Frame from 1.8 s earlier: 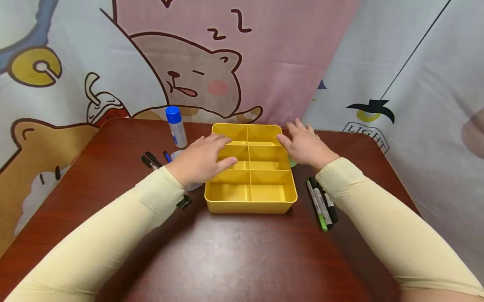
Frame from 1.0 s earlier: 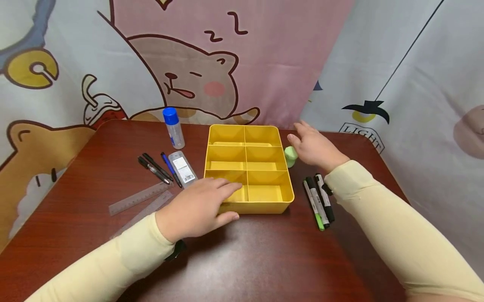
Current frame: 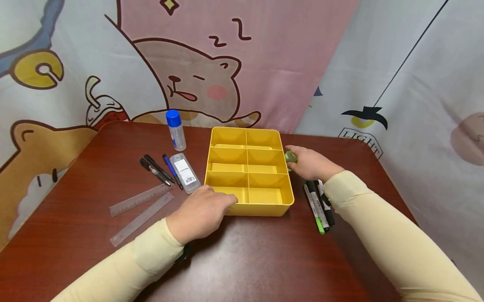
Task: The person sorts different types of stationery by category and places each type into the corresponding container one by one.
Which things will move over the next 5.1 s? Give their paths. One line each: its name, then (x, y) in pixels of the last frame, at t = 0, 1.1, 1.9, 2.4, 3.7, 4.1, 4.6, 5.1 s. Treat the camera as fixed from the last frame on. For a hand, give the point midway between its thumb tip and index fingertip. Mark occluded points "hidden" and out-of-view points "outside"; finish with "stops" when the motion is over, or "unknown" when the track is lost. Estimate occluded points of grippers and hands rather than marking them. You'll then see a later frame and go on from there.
small light green bottle: (290, 158) (288, 160) (290, 132) (288, 124) (263, 138) (261, 140) stops
right hand: (290, 155) (290, 157) (293, 128) (290, 120) (264, 136) (261, 139) stops

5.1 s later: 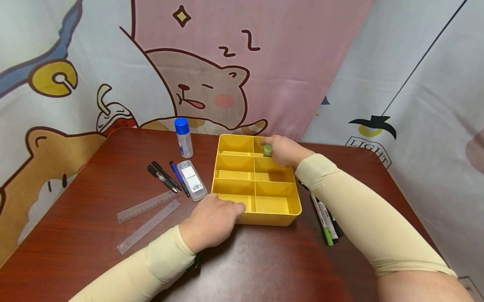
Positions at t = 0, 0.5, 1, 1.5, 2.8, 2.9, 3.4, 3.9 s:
right hand: (269, 149) (269, 149) (270, 150) (268, 151) (331, 174) (333, 177) (329, 189) (328, 198)

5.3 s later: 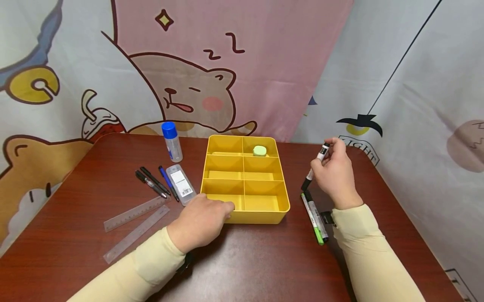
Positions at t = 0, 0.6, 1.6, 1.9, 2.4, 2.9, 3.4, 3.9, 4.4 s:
slim white marker with black ends: (315, 166) (305, 155) (284, 163) (281, 166) (275, 169) (270, 171) (267, 171) stops
right hand: (327, 149) (322, 145) (302, 155) (298, 157) (291, 163) (287, 165) stops

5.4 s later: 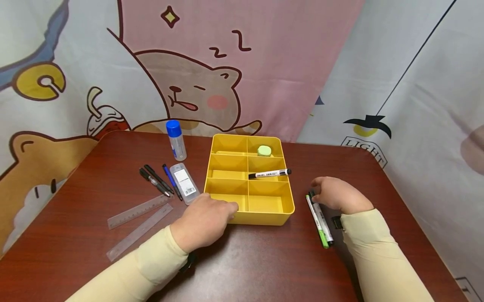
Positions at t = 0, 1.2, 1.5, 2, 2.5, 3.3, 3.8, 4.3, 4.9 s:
thick white marker with black cap: (321, 218) (321, 218) (321, 217) (321, 216) (320, 210) (318, 191) (318, 183) (318, 178) (317, 175)
right hand: (316, 194) (314, 198) (314, 198) (314, 197) (313, 192) (317, 170) (321, 161) (324, 158) (329, 155)

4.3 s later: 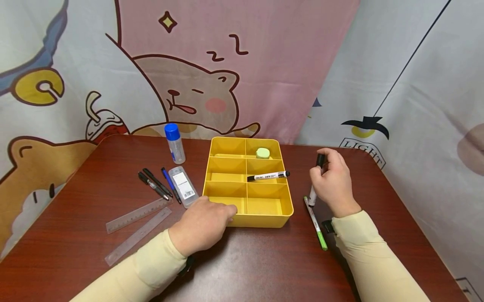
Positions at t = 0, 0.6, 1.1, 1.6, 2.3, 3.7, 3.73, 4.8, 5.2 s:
thick white marker with black cap: (316, 180) (315, 176) (314, 175) (313, 172) (311, 169) (297, 165) (297, 165) (292, 167) (291, 169)
right hand: (322, 159) (327, 156) (329, 155) (330, 154) (332, 152) (316, 157) (316, 157) (312, 160) (310, 161)

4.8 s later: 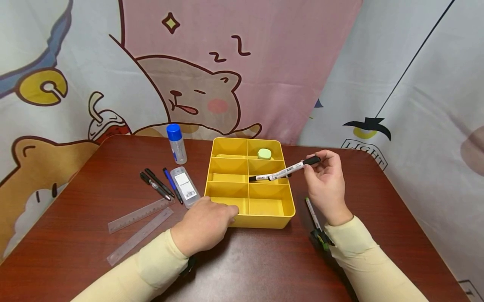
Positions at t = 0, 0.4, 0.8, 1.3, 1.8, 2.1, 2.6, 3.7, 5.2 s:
thick white marker with black cap: (294, 168) (292, 169) (290, 171) (289, 172) (289, 173) (288, 174) (287, 175) (284, 177) (275, 180)
right hand: (314, 160) (312, 162) (309, 163) (308, 165) (307, 166) (305, 166) (303, 167) (300, 170) (292, 178)

